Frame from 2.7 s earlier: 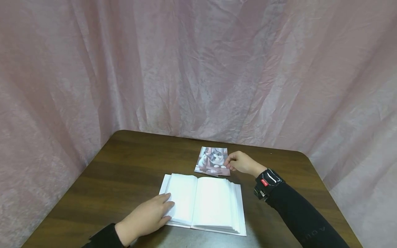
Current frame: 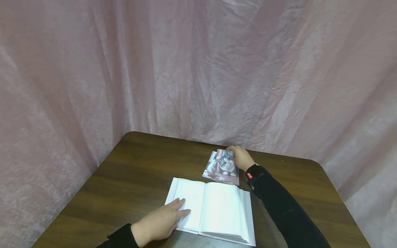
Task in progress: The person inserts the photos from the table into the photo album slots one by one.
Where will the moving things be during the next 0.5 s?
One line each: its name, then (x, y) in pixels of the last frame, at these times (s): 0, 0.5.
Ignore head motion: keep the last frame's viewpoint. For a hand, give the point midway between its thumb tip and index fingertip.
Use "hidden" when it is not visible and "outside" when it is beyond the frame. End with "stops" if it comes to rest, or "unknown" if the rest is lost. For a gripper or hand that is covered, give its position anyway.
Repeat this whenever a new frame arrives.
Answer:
right hand: (228, 153) (234, 144)

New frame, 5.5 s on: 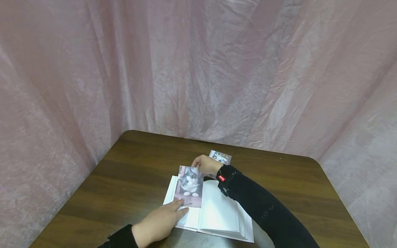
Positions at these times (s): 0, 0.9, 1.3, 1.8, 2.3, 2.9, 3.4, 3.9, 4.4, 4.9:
gray and white cat photo: (189, 187) (188, 192) (189, 192) (187, 197) (187, 200) stops
right hand: (195, 170) (192, 172) (190, 172) (190, 175) (188, 180) (189, 179) (201, 165) (218, 155) (219, 157) (221, 156)

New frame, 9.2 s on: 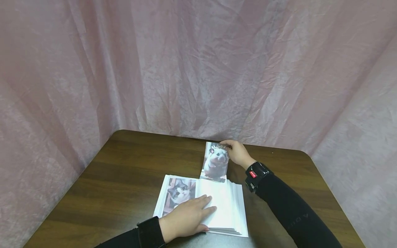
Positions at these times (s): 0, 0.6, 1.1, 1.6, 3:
crowned white hamster photo: (215, 162) (214, 162) (212, 168) (213, 177) (213, 193)
right hand: (221, 146) (218, 144) (216, 150) (215, 159) (214, 175)

